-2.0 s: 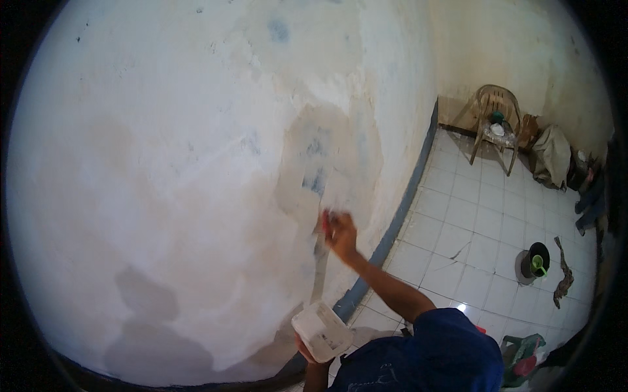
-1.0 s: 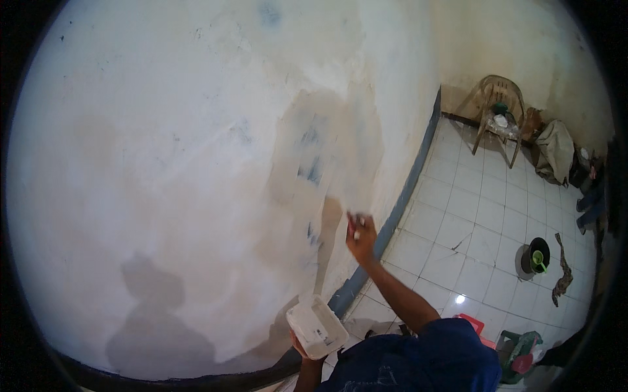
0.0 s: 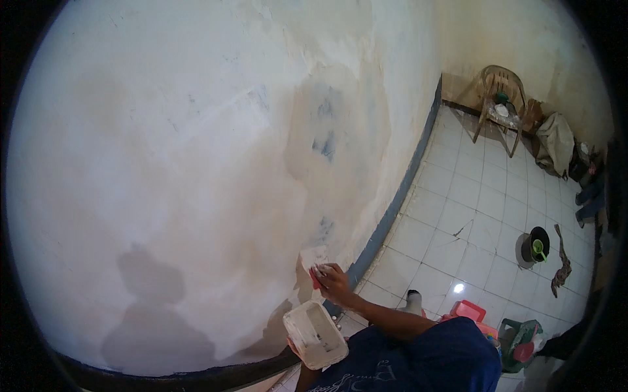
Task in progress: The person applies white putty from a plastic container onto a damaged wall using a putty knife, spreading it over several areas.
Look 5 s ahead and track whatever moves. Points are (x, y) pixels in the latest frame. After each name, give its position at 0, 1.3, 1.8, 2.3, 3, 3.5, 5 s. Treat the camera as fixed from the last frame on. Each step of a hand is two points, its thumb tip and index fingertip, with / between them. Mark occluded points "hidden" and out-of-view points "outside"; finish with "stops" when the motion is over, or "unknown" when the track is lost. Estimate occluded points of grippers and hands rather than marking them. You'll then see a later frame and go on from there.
white plastic putty container: (315, 335) (313, 339) (321, 333) (329, 326) (328, 326) (329, 329) (324, 328)
red putty knife: (317, 268) (333, 148) (377, 119) (335, 234) (323, 239) (298, 227) (357, 144)
left hand: (284, 337)/(317, 314) (282, 345)/(312, 320) (290, 335)/(321, 314) (296, 330)/(324, 307) (296, 332)/(324, 308) (298, 334)/(323, 310) (293, 331)/(321, 307)
right hand: (322, 277)/(316, 268) (338, 166)/(335, 154) (373, 136)/(373, 122) (341, 234)/(336, 226) (331, 242)/(319, 230) (308, 242)/(300, 229) (357, 163)/(357, 151)

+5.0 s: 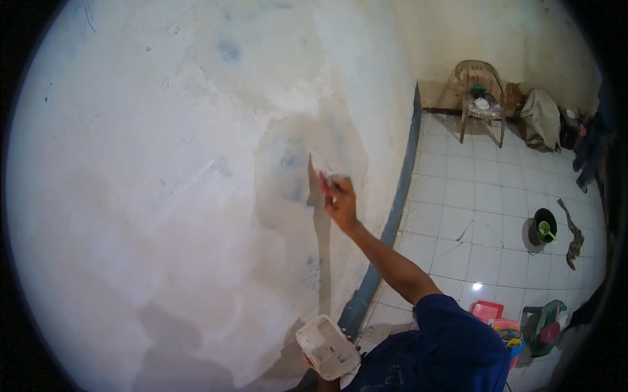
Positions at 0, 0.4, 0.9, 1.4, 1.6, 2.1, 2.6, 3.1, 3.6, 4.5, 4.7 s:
white plastic putty container: (328, 348) (325, 350) (329, 349) (327, 353) (323, 357) (323, 355) (321, 357) (319, 361) (321, 359) (326, 354) (338, 337)
red putty knife: (326, 179) (338, 223) (303, 265) (337, 167) (314, 264) (305, 249) (319, 205) (335, 190) (319, 269) (365, 282) (393, 285)
left hand: (299, 354)/(323, 330) (295, 352)/(323, 328) (299, 360)/(315, 334) (293, 359)/(319, 333) (291, 361)/(319, 337) (289, 361)/(317, 336) (292, 365)/(316, 339) (290, 368)/(314, 342) (290, 363)/(319, 339) (293, 358)/(319, 334) (312, 344)/(335, 321)
right hand: (329, 196)/(326, 185) (339, 227)/(334, 217) (310, 278)/(303, 268) (336, 186)/(336, 179) (318, 273)/(314, 264) (310, 265)/(302, 254) (317, 229)/(313, 215) (335, 201)/(333, 191) (323, 272)/(314, 262) (372, 293)/(369, 289) (403, 287)/(401, 285)

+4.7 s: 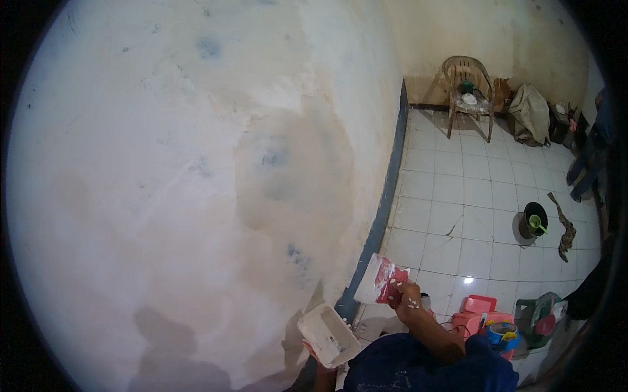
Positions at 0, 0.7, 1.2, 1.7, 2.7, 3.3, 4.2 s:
white plastic putty container: (329, 336) (399, 245) (383, 279) (343, 316) (335, 326) (334, 330) (334, 325)
red putty knife: (383, 281) (415, 211) (388, 203) (339, 214) (332, 239) (340, 215) (332, 223)
left hand: (302, 344)/(324, 319) (371, 253)/(381, 237) (357, 295)/(368, 275) (313, 331)/(339, 301) (302, 338)/(337, 307) (305, 342)/(326, 314) (300, 335)/(331, 307)
right hand: (394, 283)/(392, 281) (417, 208)/(418, 209) (400, 203)/(401, 202) (342, 227)/(339, 218) (335, 257)/(328, 240) (340, 230)/(337, 218) (338, 243)/(329, 225)

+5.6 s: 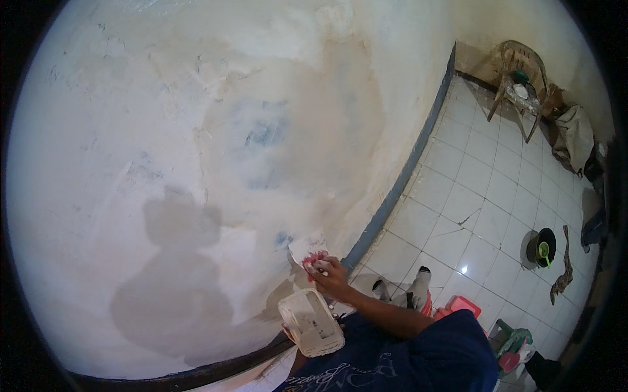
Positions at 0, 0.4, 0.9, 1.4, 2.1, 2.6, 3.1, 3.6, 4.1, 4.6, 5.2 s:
white plastic putty container: (311, 322) (313, 321) (313, 320) (326, 313) (330, 314) (320, 318) (321, 314) (314, 321) stops
red putty knife: (311, 254) (364, 212) (382, 179) (361, 200) (359, 207) (340, 207) (354, 192) (346, 198) (364, 184) (353, 208) (349, 206)
left hand: (279, 324)/(316, 303) (277, 323)/(318, 302) (278, 325)/(313, 300) (290, 318)/(328, 292) (293, 320)/(326, 292) (298, 322)/(318, 301) (284, 319)/(326, 295) (281, 327)/(308, 306) (278, 321)/(322, 298) (276, 323)/(317, 300) (280, 322)/(315, 302)
right hand: (319, 274)/(310, 265) (362, 220)/(362, 208) (380, 188)/(379, 175) (365, 207)/(363, 196) (362, 219)/(358, 207) (341, 219)/(340, 205) (357, 207)/(355, 192) (345, 213)/(344, 196) (361, 199)/(360, 185) (345, 223)/(345, 209) (349, 222)/(347, 207)

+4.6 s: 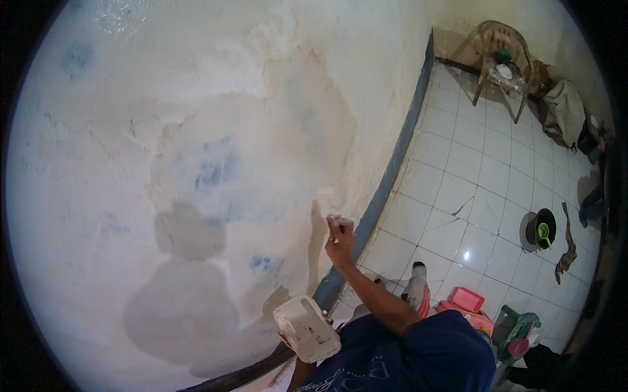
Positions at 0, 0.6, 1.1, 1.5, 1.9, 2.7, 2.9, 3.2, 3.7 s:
white plastic putty container: (307, 329) (307, 330) (309, 329) (349, 279) (407, 251) (443, 218) (449, 211) (456, 197) (476, 152)
red putty knife: (333, 220) (327, 220) (343, 261) (382, 247) (430, 234) (473, 190) (475, 192) (468, 191) (488, 131)
left hand: (273, 336)/(308, 311) (277, 335)/(308, 314) (284, 330)/(312, 310) (318, 283)/(337, 256) (374, 252)/(395, 228) (413, 223)/(431, 205) (414, 211)/(437, 193) (421, 200)/(449, 185) (450, 144)/(464, 138)
right hand: (327, 236)/(324, 223) (330, 235)/(325, 222) (345, 269)/(342, 263) (388, 245)/(389, 245) (434, 234)/(438, 232) (476, 191)/(477, 188) (480, 194)/(479, 191) (479, 193)/(477, 187) (493, 131)/(493, 131)

